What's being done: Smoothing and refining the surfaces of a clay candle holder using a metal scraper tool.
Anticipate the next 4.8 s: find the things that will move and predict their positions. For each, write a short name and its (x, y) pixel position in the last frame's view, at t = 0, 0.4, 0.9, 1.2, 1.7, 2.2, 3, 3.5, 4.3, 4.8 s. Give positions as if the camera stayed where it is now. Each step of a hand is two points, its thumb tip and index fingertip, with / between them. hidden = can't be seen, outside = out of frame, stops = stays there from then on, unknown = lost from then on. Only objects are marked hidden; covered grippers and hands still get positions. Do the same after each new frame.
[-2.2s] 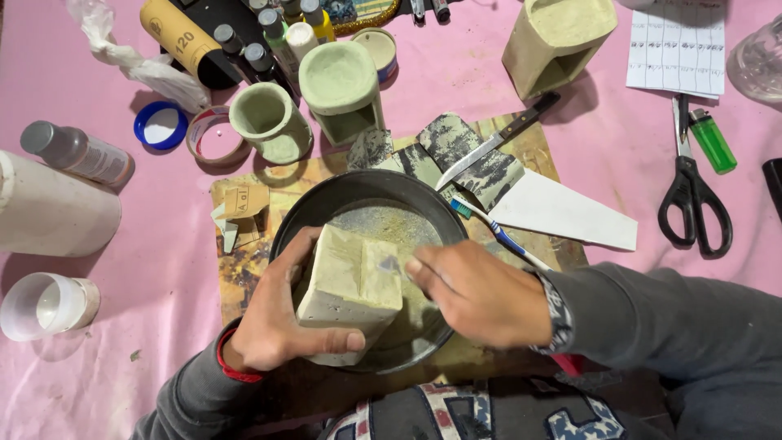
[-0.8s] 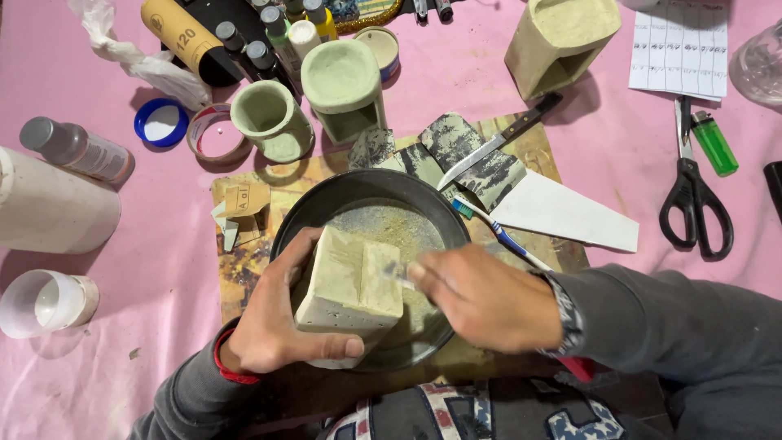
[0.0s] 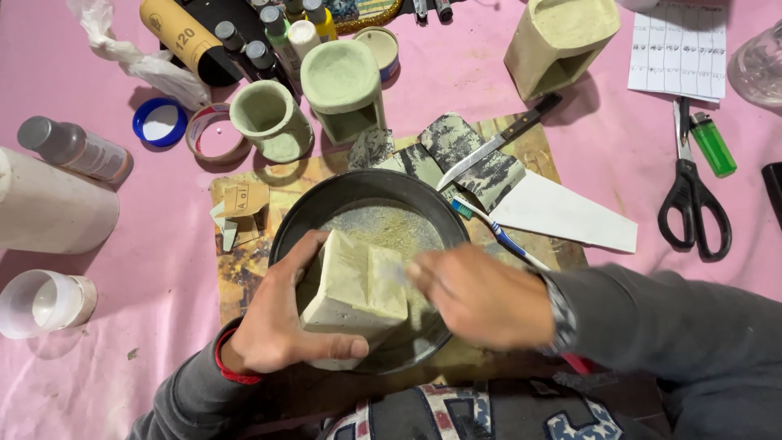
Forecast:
metal scraper blade with red handle: (393, 270) (396, 260) (404, 288) (402, 289) (398, 257) (397, 297) (391, 262) (393, 277) (394, 289) (397, 267)
left hand: (364, 348)/(351, 244) (366, 357)/(355, 249) (365, 363)/(356, 252) (364, 365)/(355, 253) (364, 364)/(357, 251) (365, 351)/(354, 245) (363, 348)/(353, 243) (360, 353)/(352, 247) (361, 349)/(352, 248) (365, 361)/(356, 250)
right hand: (411, 269)/(441, 298) (407, 259)/(432, 279) (413, 287)/(435, 302) (410, 287)/(434, 302) (409, 256)/(436, 276) (411, 302)/(443, 321) (406, 255)/(432, 279) (411, 274)/(440, 298) (413, 290)/(434, 309) (415, 269)/(438, 290)

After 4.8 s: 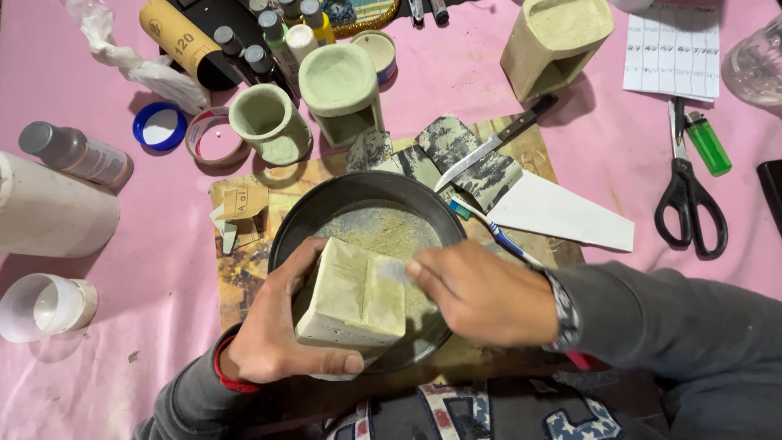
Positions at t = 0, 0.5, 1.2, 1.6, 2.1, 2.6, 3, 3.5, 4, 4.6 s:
metal scraper blade with red handle: (392, 270) (389, 257) (389, 264) (389, 268) (390, 269) (392, 261) (391, 296) (388, 262) (389, 266) (389, 259)
left hand: (361, 365)/(351, 255) (357, 373)/(357, 259) (342, 375)/(356, 260) (347, 380)/(355, 262) (350, 380)/(356, 263) (353, 372)/(351, 259) (358, 365)/(346, 253) (353, 361)/(346, 254) (353, 367)/(348, 255) (358, 365)/(351, 258)
right hand: (410, 272)/(434, 293) (404, 264)/(428, 270) (404, 266)/(427, 286) (404, 269)/(427, 291) (404, 271)/(426, 295) (406, 259)/(430, 285) (406, 302)/(427, 317) (408, 264)/(434, 284) (406, 270)/(427, 283) (402, 263)/(425, 281)

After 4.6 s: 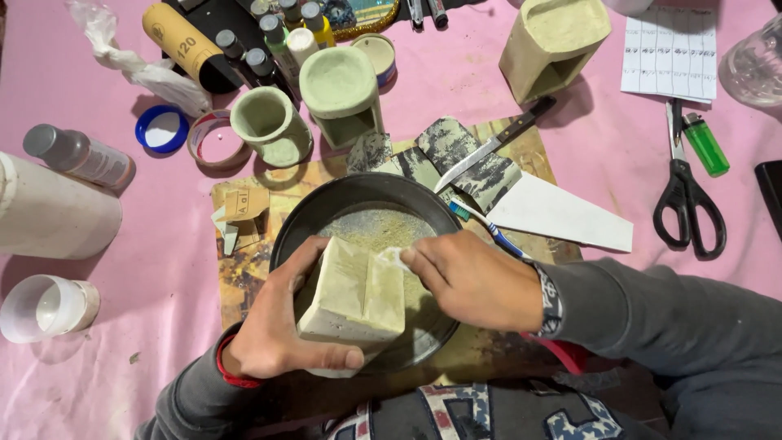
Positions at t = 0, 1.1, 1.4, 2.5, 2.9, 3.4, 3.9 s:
metal scraper blade with red handle: (391, 255) (387, 295) (391, 281) (389, 290) (395, 271) (389, 285) (390, 294)
right hand: (404, 260)/(427, 278) (407, 289)/(424, 302) (407, 286)/(418, 294) (403, 291)/(426, 307) (404, 272)/(431, 294) (403, 287)/(421, 303) (404, 296)/(426, 313)

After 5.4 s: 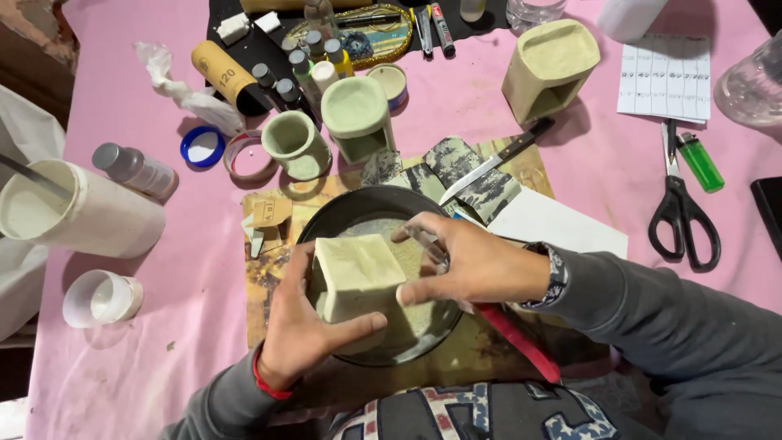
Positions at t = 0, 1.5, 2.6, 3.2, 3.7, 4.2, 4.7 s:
square clay candle holder: (358, 288) (363, 316) (376, 317) stops
metal scraper blade with red handle: (424, 241) (414, 276) (411, 286) (408, 290) (405, 283) (411, 284) (410, 275)
left hand: (379, 318)/(335, 246) (370, 367)/(357, 266) (391, 354)/(361, 269) (393, 355)/(366, 270) (392, 351)/(367, 270) (393, 351)/(366, 271) (385, 352)/(368, 271)
right hand: (402, 298)/(396, 242) (430, 282)/(455, 298) (406, 373)/(443, 312) (406, 377)/(444, 320) (405, 374)/(444, 305) (411, 374)/(451, 312) (412, 374)/(451, 303)

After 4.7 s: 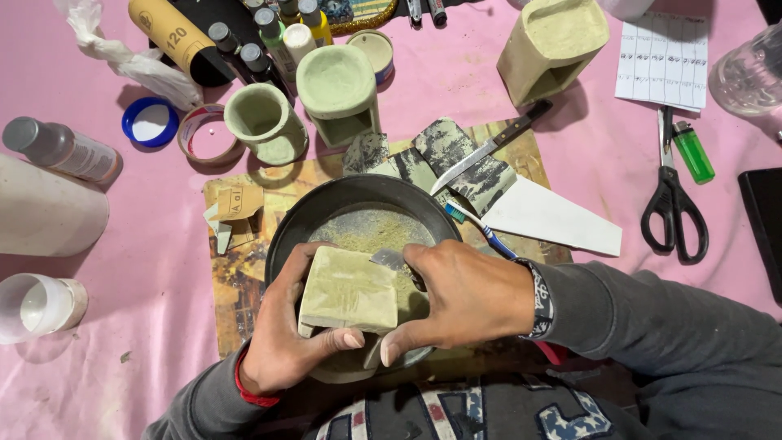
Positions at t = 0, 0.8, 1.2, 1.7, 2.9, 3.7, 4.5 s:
square clay candle holder: (348, 304) (343, 306) (346, 310) (346, 304) (350, 306) (329, 290) (333, 298)
metal scraper blade with red handle: (389, 258) (396, 255) (389, 253) (389, 250) (385, 277) (391, 281) (381, 305)
left hand: (363, 341)/(342, 255) (353, 351)/(337, 254) (359, 359)/(341, 256) (359, 346)/(341, 251) (365, 348)/(344, 255) (354, 334)/(304, 242) (355, 339)/(311, 250)
right hand: (392, 363)/(431, 286) (412, 373)/(429, 278) (397, 368)/(419, 279) (396, 363)/(423, 275) (386, 360)/(415, 305) (413, 298)/(412, 272) (406, 310)/(424, 300)

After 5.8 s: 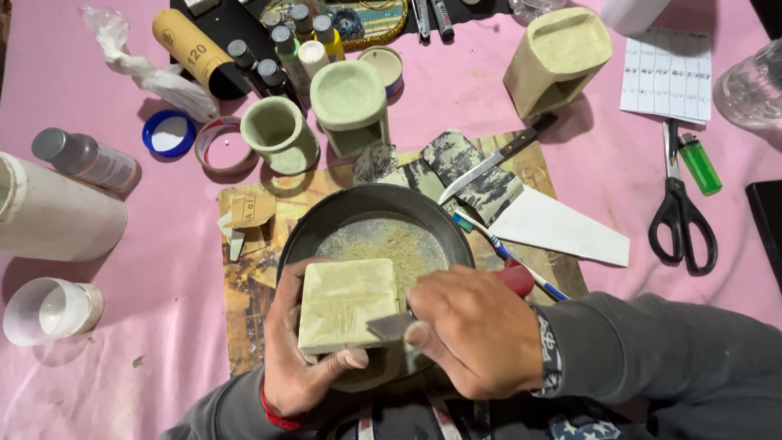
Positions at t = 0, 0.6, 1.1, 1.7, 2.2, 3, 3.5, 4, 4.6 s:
metal scraper blade with red handle: (389, 326) (384, 309) (385, 306) (391, 277) (391, 277) (393, 293) (390, 296) (391, 292) (399, 278)
left hand: (367, 361)/(332, 267) (363, 361)/(333, 265) (364, 358)/(332, 265) (357, 356)/(332, 263) (364, 368)/(335, 265) (367, 369)/(350, 272) (371, 363)/(351, 271) (370, 369)/(352, 273) (365, 373)/(337, 268)
right hand: (410, 335)/(429, 323) (406, 318)/(423, 304) (405, 317)/(425, 303) (417, 287)/(434, 293) (408, 275)/(437, 310) (413, 292)/(446, 335) (407, 293)/(438, 338) (409, 291)/(433, 338) (416, 278)/(445, 300)

